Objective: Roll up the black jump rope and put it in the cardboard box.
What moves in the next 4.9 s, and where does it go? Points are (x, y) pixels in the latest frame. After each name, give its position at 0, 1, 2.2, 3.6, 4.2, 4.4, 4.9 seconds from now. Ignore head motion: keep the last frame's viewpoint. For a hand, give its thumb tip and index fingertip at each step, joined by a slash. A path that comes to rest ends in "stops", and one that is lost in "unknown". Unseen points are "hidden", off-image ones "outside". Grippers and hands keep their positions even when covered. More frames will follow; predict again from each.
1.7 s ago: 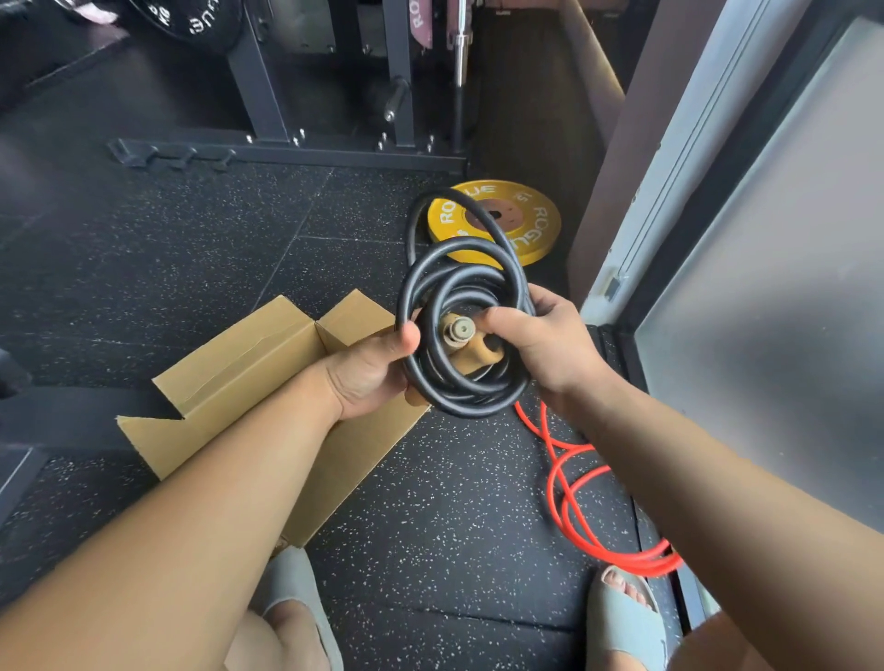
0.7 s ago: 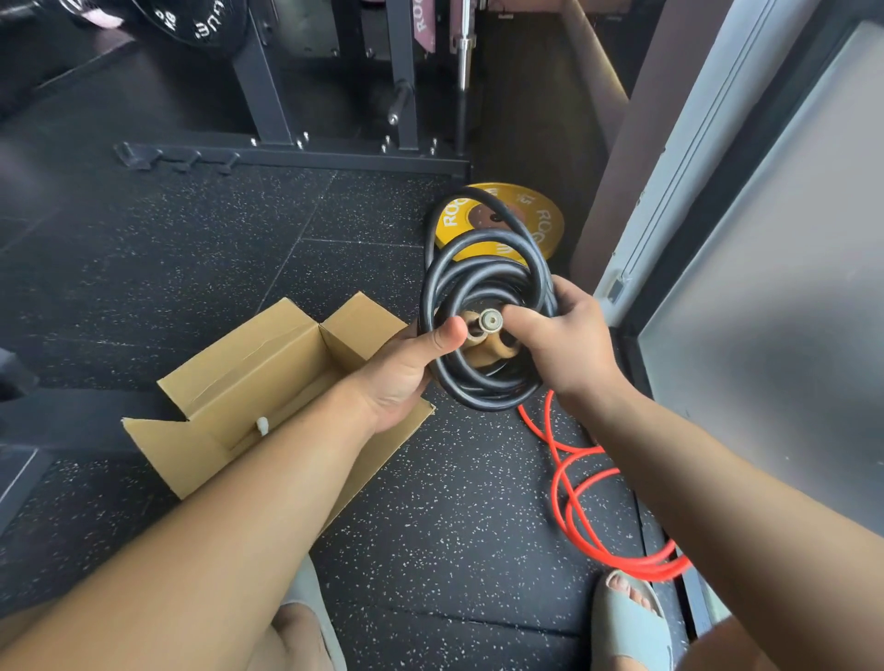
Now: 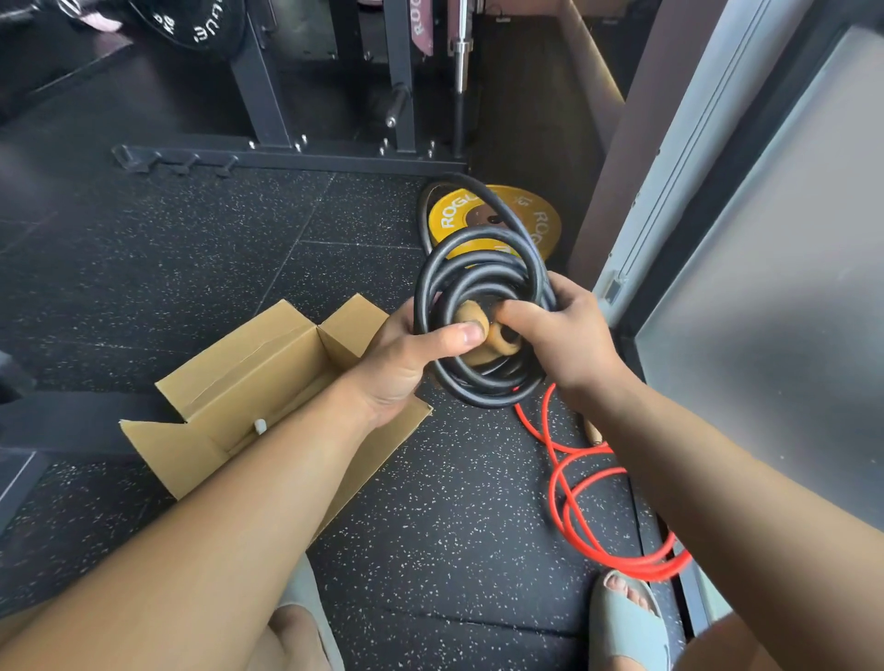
black jump rope with wooden handles: (483, 302) (491, 308) (466, 345) (470, 322) (473, 317) (463, 313) (463, 319)
left hand: (487, 340)/(489, 333) (485, 311)/(465, 251) (391, 332)/(405, 342) (469, 348)/(422, 308) (468, 351)/(433, 309) (462, 341)/(431, 315) (456, 339)/(433, 325)
right hand: (500, 314)/(500, 296) (500, 314)/(507, 310) (492, 347)/(503, 342) (488, 320)/(480, 310) (490, 320)/(497, 302) (499, 315)/(475, 306) (491, 305)/(467, 370)

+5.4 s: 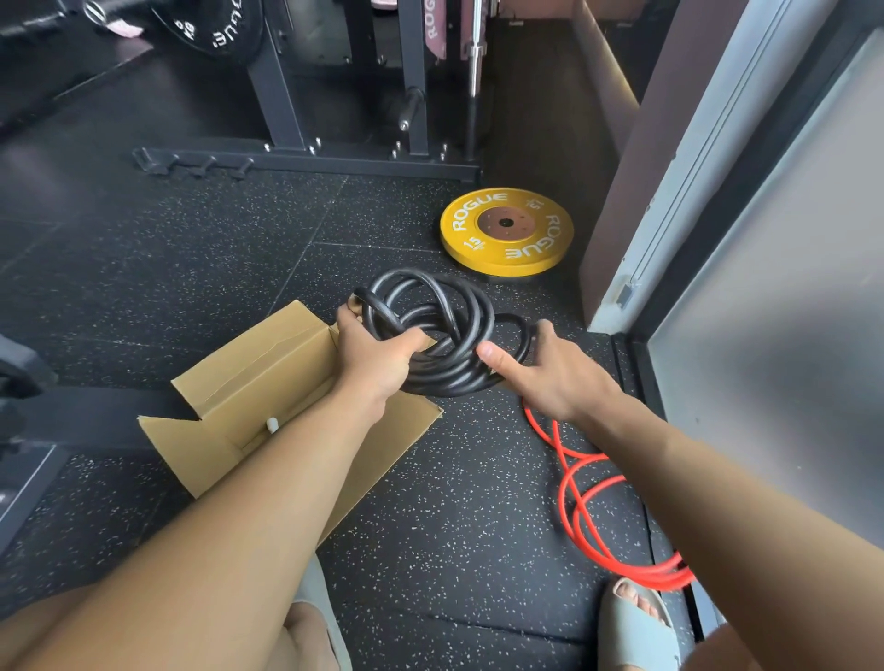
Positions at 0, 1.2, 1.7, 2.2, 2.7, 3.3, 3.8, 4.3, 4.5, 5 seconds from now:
black jump rope with wooden handles: (435, 329) (290, 407) (333, 423) (334, 436) (337, 445) (323, 442) (332, 448) (322, 435) (308, 446) (308, 446)
left hand: (416, 344)/(382, 314) (298, 411)/(251, 409) (330, 431)/(306, 433) (313, 454)/(304, 433) (314, 462)/(300, 431) (314, 448)/(293, 427) (323, 459)/(303, 434) (295, 437)/(292, 423) (287, 450)/(281, 445) (320, 448)/(307, 447)
right hand: (476, 346)/(515, 347) (302, 393)/(311, 376) (354, 426)/(340, 396) (353, 433)/(349, 402) (345, 430)/(346, 400) (322, 410)/(330, 389) (344, 428)/(355, 405) (334, 399)/(337, 387) (357, 406)/(364, 395) (380, 422)/(383, 407)

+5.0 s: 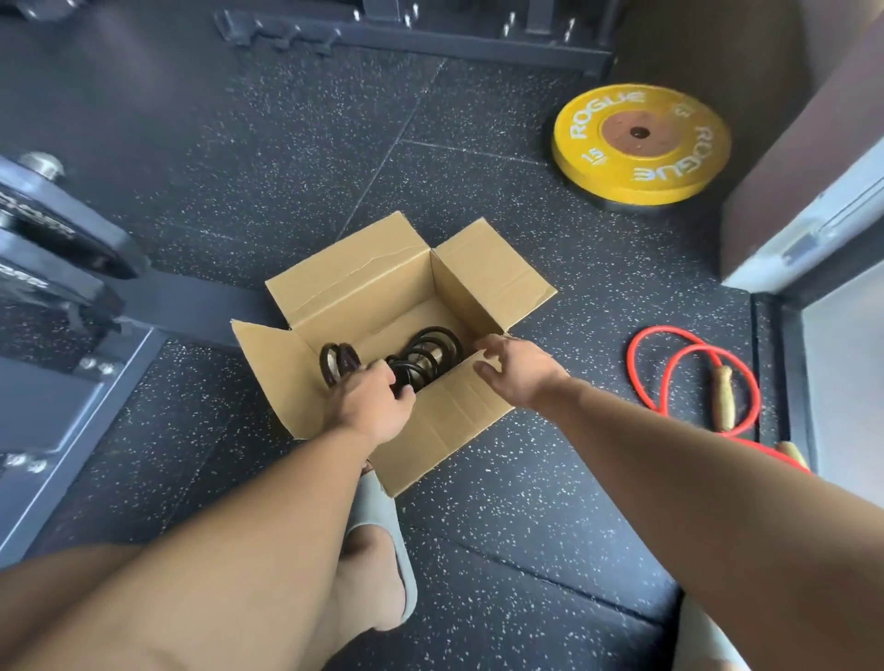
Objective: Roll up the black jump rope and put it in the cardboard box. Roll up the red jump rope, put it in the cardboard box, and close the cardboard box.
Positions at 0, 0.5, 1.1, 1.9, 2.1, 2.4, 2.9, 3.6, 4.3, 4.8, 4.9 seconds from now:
red jump rope with wooden handles: (699, 392) (699, 392) (687, 458) (720, 446) (761, 449) (834, 432) (739, 378) (720, 402) (695, 395) (708, 443) (700, 470)
left hand: (411, 382)/(395, 377) (569, 402)/(553, 395) (655, 387)/(643, 382) (648, 396)/(661, 355) (701, 395)/(706, 370) (724, 407)/(719, 335) (700, 419)/(684, 398) (679, 267)/(665, 287) (694, 231)/(681, 256) (690, 199)/(705, 175) (705, 206)/(720, 169)
right hand: (479, 363)/(481, 345) (629, 412)/(628, 394) (661, 400)/(670, 393) (695, 391)/(698, 385) (797, 370)/(783, 362) outside outside outside outside (866, 300)/(833, 279) (810, 323)/(781, 315)

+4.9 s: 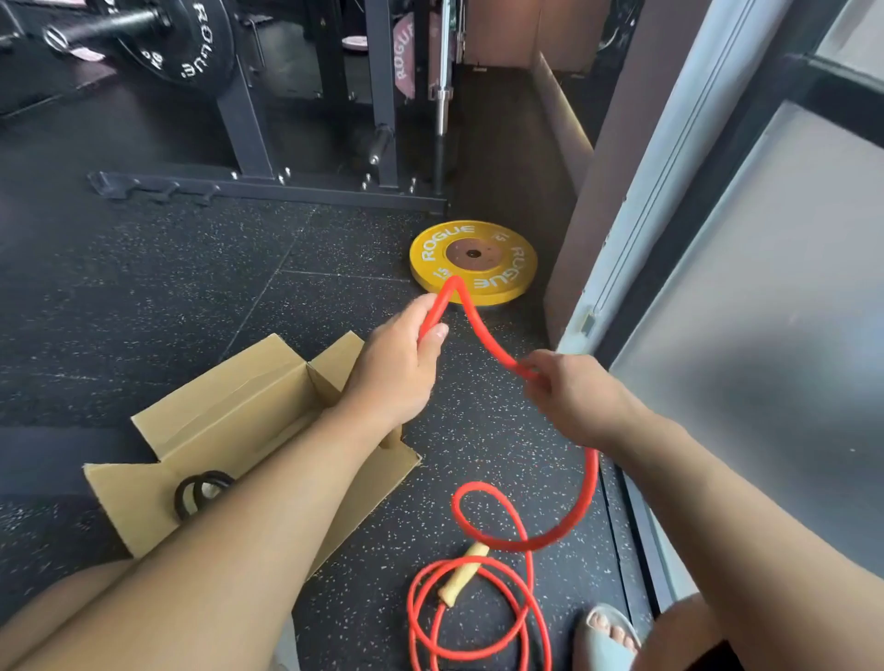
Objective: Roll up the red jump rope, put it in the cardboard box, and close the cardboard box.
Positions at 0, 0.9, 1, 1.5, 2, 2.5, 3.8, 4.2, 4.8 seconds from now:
red jump rope with wooden handles: (514, 505) (508, 556) (506, 550) (508, 494) (505, 484) (504, 469) (485, 485) (480, 429) (458, 439)
left hand: (438, 320)/(446, 297) (490, 385)/(462, 416) (493, 395)/(470, 424) (465, 332)/(468, 370) (476, 377)/(515, 373) (461, 390)/(488, 375) (490, 342)/(507, 413) (434, 269)/(428, 320) (451, 273)/(459, 326)
right hand: (535, 381)/(522, 379) (478, 394)/(486, 390) (462, 415)/(468, 389) (542, 347)/(520, 341) (506, 381)/(479, 358) (506, 350)/(494, 344) (504, 339)/(485, 328) (531, 315)/(519, 311) (488, 405)/(477, 342)

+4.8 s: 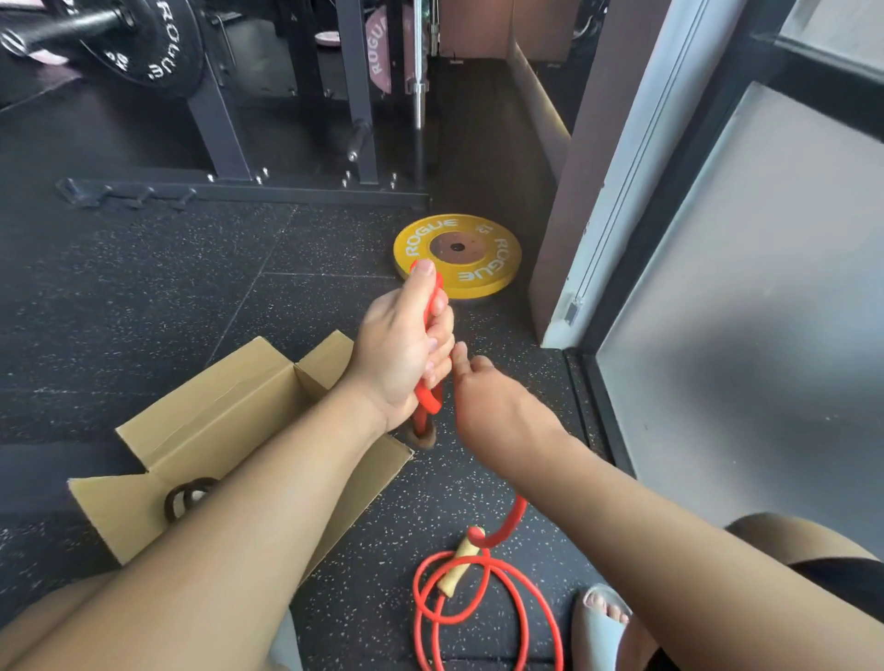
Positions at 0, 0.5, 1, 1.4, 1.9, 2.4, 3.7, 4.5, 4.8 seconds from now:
red jump rope with wooden handles: (445, 429) (477, 545) (480, 546) (441, 489) (445, 459) (461, 452) (467, 414) stops
left hand: (429, 264)/(439, 316) (448, 301)/(445, 351) (465, 362)/(453, 400) (486, 395)/(464, 468) (440, 380)/(455, 385) (456, 387)/(453, 366) (462, 363)/(454, 323) (413, 279)/(424, 346) (395, 273)/(436, 347)
right hand: (475, 394)/(461, 333) (438, 418)/(427, 409) (411, 451)/(431, 437) (427, 440)/(462, 368) (456, 370)/(425, 350) (465, 375)/(462, 359) (497, 297)/(497, 276) (481, 302)/(451, 302) (487, 287)/(456, 310)

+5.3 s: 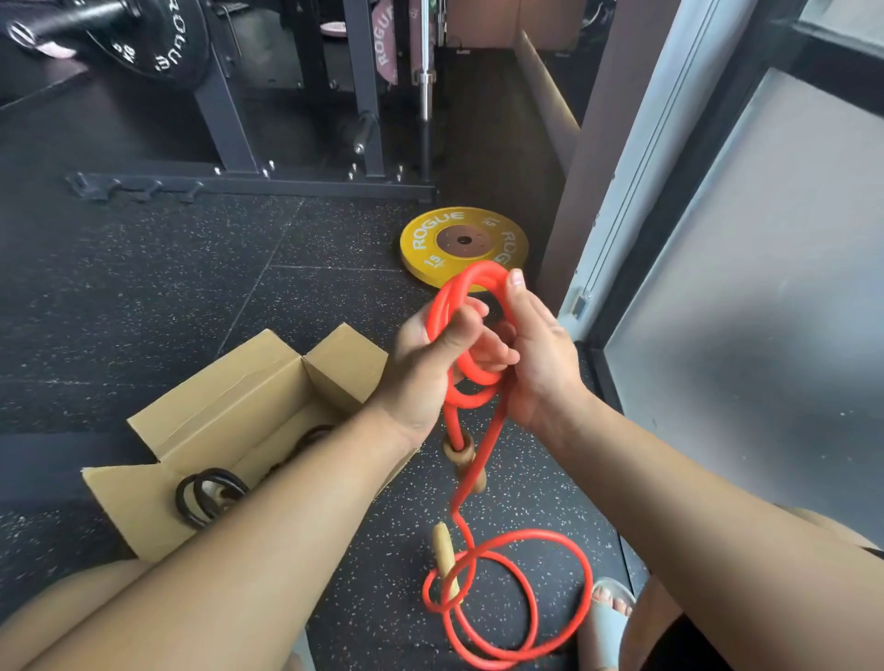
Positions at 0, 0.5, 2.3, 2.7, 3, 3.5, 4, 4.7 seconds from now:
red jump rope with wooden handles: (472, 390) (447, 370) (453, 486) (471, 467) (465, 428) (465, 412) (456, 380) (431, 369)
left hand: (486, 308)/(493, 333) (395, 258)/(416, 295) (480, 384)/(516, 411) unknown
right hand: (507, 269)/(476, 292) (489, 315)/(469, 312) (407, 492)/(454, 376) (485, 326)/(487, 341) (502, 317)/(483, 355) (482, 325)/(475, 331) (485, 325)/(489, 328) (453, 393)/(449, 401)

